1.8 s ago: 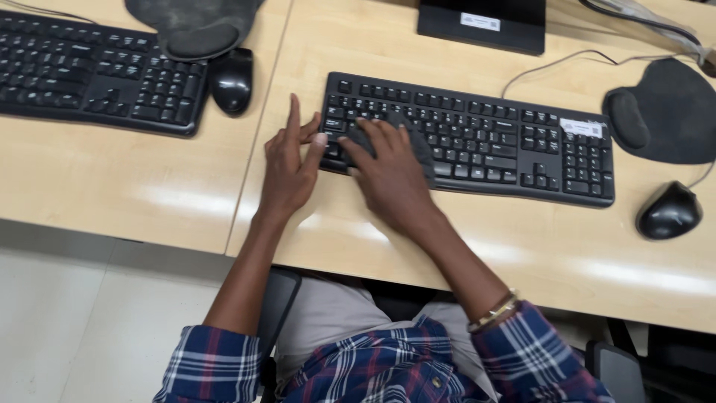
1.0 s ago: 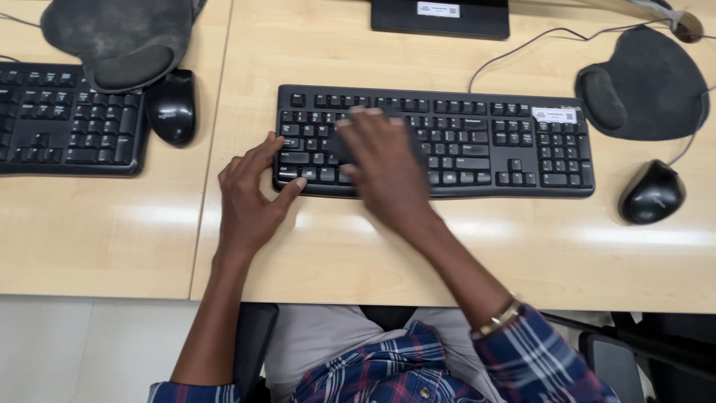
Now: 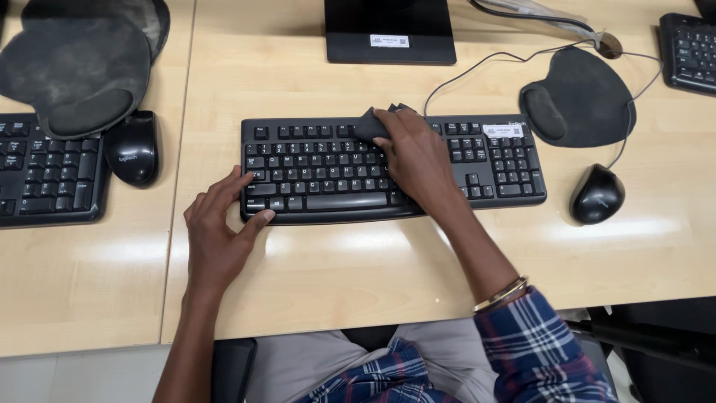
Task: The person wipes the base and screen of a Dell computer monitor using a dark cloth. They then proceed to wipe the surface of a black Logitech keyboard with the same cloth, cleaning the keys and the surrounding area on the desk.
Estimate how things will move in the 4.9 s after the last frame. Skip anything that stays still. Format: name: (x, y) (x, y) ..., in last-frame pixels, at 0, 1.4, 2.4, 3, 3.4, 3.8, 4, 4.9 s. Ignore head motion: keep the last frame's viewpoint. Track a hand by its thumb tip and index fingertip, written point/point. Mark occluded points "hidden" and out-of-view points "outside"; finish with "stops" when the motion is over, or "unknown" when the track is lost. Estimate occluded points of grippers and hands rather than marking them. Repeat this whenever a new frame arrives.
dark grey cloth: (386, 123) (521, 141) (467, 119) (485, 150) (425, 116) (433, 185) (409, 131) (376, 138)
right hand: (381, 139)/(382, 110) (523, 159)/(538, 136) (454, 136)/(453, 105) (472, 175)/(465, 141) (408, 127)/(399, 101) (419, 213)/(397, 185) (398, 147)/(385, 118) (363, 161)/(336, 145)

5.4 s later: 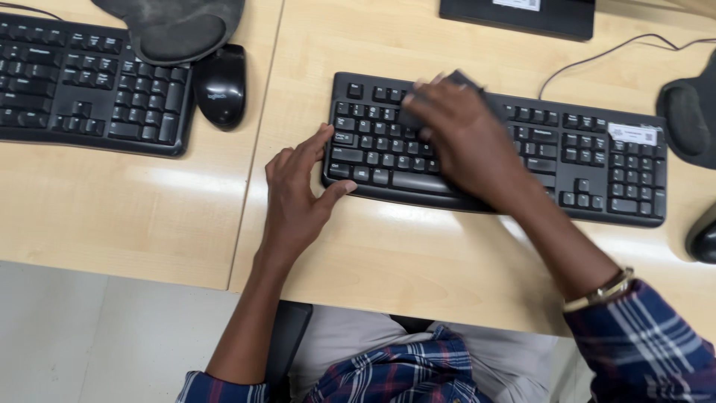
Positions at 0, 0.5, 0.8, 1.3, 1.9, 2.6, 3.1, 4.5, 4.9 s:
dark grey cloth: (447, 103) (410, 85) (405, 151) (361, 96) (398, 170) (359, 173) (396, 120) (373, 96) (398, 184)
left hand: (359, 188)/(330, 128) (359, 188)/(319, 120) (344, 181)/(308, 112) (355, 201)/(301, 111) (327, 169)/(303, 111) (313, 154)/(282, 106) (336, 162)/(314, 119) (327, 164)/(314, 122) (320, 167)/(317, 128)
right hand: (423, 131)/(406, 101) (389, 106)/(370, 72) (377, 191)/(350, 164) (345, 130)/(324, 93) (386, 207)/(367, 189) (340, 218)/(315, 199) (377, 152)/(360, 118) (352, 125)/(333, 86) (377, 221)/(353, 186)

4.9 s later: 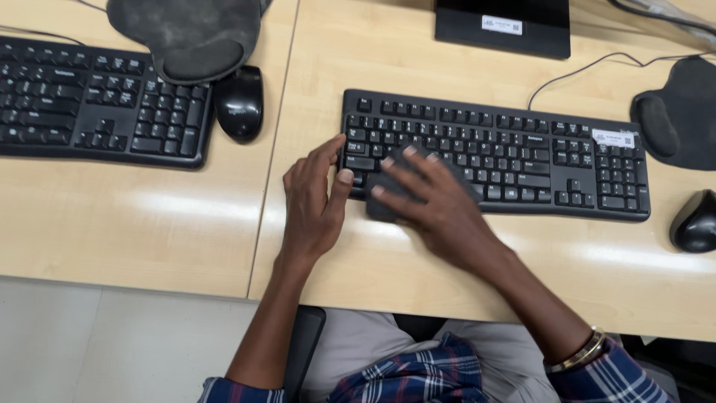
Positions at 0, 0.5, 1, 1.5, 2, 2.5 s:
dark grey cloth: (416, 186) (392, 99) (402, 166) (408, 142) (419, 116) (459, 147)
left hand: (349, 169)/(341, 136) (350, 164)/(327, 123) (348, 161)/(320, 118) (346, 162)/(321, 118) (339, 157)/(318, 117) (344, 160)/(325, 125)
right hand: (396, 223)/(375, 189) (375, 122)/(360, 87) (379, 201)/(360, 167) (392, 168)/(369, 139) (407, 149)/(390, 117) (454, 171)/(426, 148)

